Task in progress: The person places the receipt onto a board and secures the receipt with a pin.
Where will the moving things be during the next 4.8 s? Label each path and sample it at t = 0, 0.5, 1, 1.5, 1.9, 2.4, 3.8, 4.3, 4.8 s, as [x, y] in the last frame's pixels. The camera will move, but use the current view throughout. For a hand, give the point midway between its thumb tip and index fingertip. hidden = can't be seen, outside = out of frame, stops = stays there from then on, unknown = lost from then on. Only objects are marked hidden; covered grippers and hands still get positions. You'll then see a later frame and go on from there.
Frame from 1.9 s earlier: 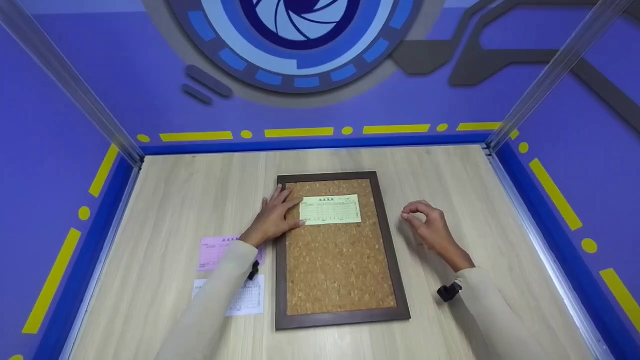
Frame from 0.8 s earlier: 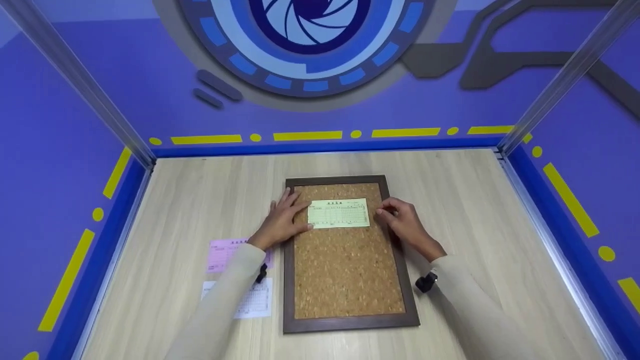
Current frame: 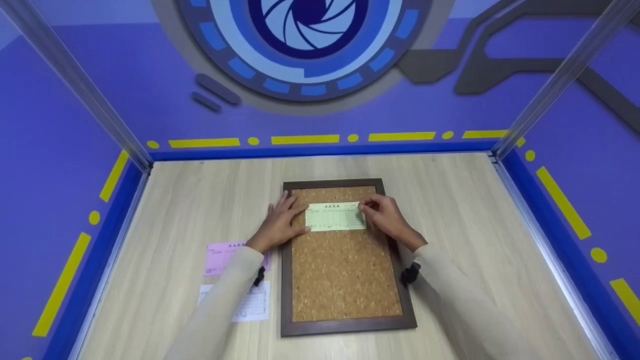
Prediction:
green push pin: [359, 208] [350, 204] [343, 203] [338, 203] [334, 205] [334, 205] [333, 205] hidden hidden
right hand: [363, 210] [354, 207] [347, 206] [343, 207] stops

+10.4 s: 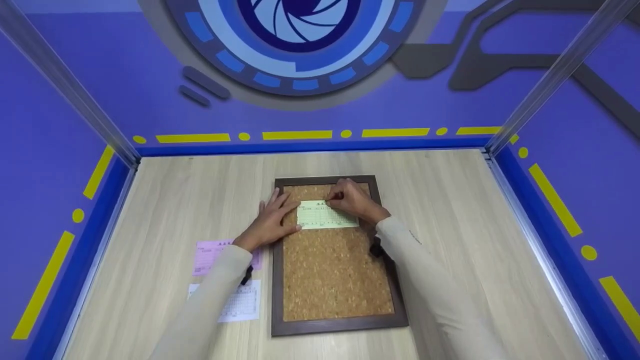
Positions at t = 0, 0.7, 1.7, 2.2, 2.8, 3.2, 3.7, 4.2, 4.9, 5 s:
right hand: [330, 207] [331, 204] [358, 196] [374, 202] [380, 208] stops

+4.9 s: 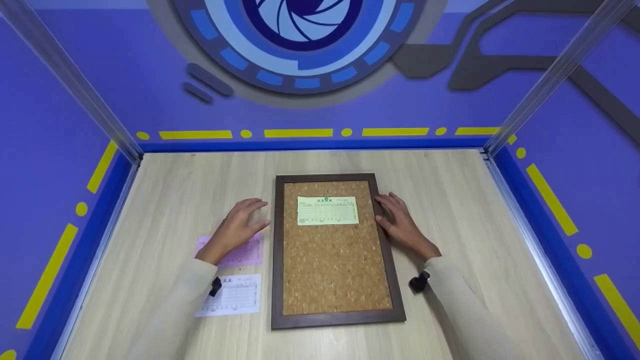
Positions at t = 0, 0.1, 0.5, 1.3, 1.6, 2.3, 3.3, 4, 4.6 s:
pink receipt: [229, 253] [229, 253] [229, 253] [229, 253] [229, 253] [227, 249] [224, 249] [220, 242] [222, 237]
left hand: [272, 216] [269, 216] [251, 223] [220, 240] [212, 243] [207, 247] [201, 243] [199, 240] [197, 236]

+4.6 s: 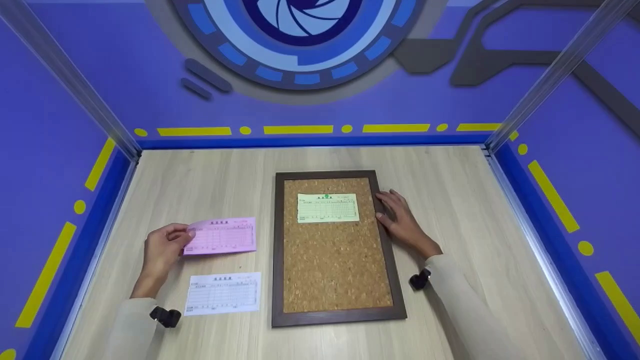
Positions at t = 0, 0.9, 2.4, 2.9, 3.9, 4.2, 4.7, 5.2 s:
pink receipt: [221, 236] [223, 233] [233, 231] [235, 231] [240, 229] [244, 229] [251, 228] [260, 227]
left hand: [197, 234] [199, 233] [210, 229] [211, 229] [216, 227] [219, 227] [226, 226] [236, 224]

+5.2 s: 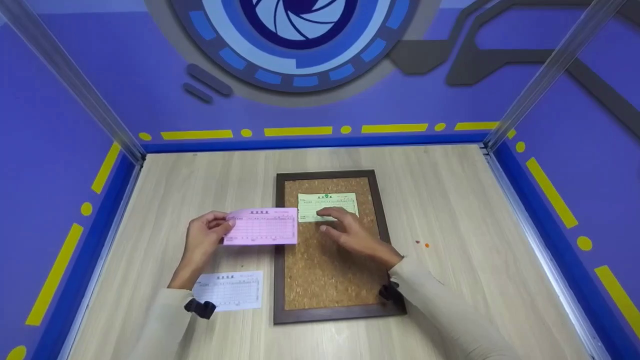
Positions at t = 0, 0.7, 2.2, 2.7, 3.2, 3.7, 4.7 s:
pink receipt: [261, 226] [272, 226] [313, 224] [326, 229] [329, 233] [331, 235] [330, 239]
left hand: [238, 223] [248, 222] [286, 226] [299, 230] [302, 233] stops
right hand: [323, 225] [312, 230] [348, 227] [359, 233] [362, 237] [365, 241] [366, 244]

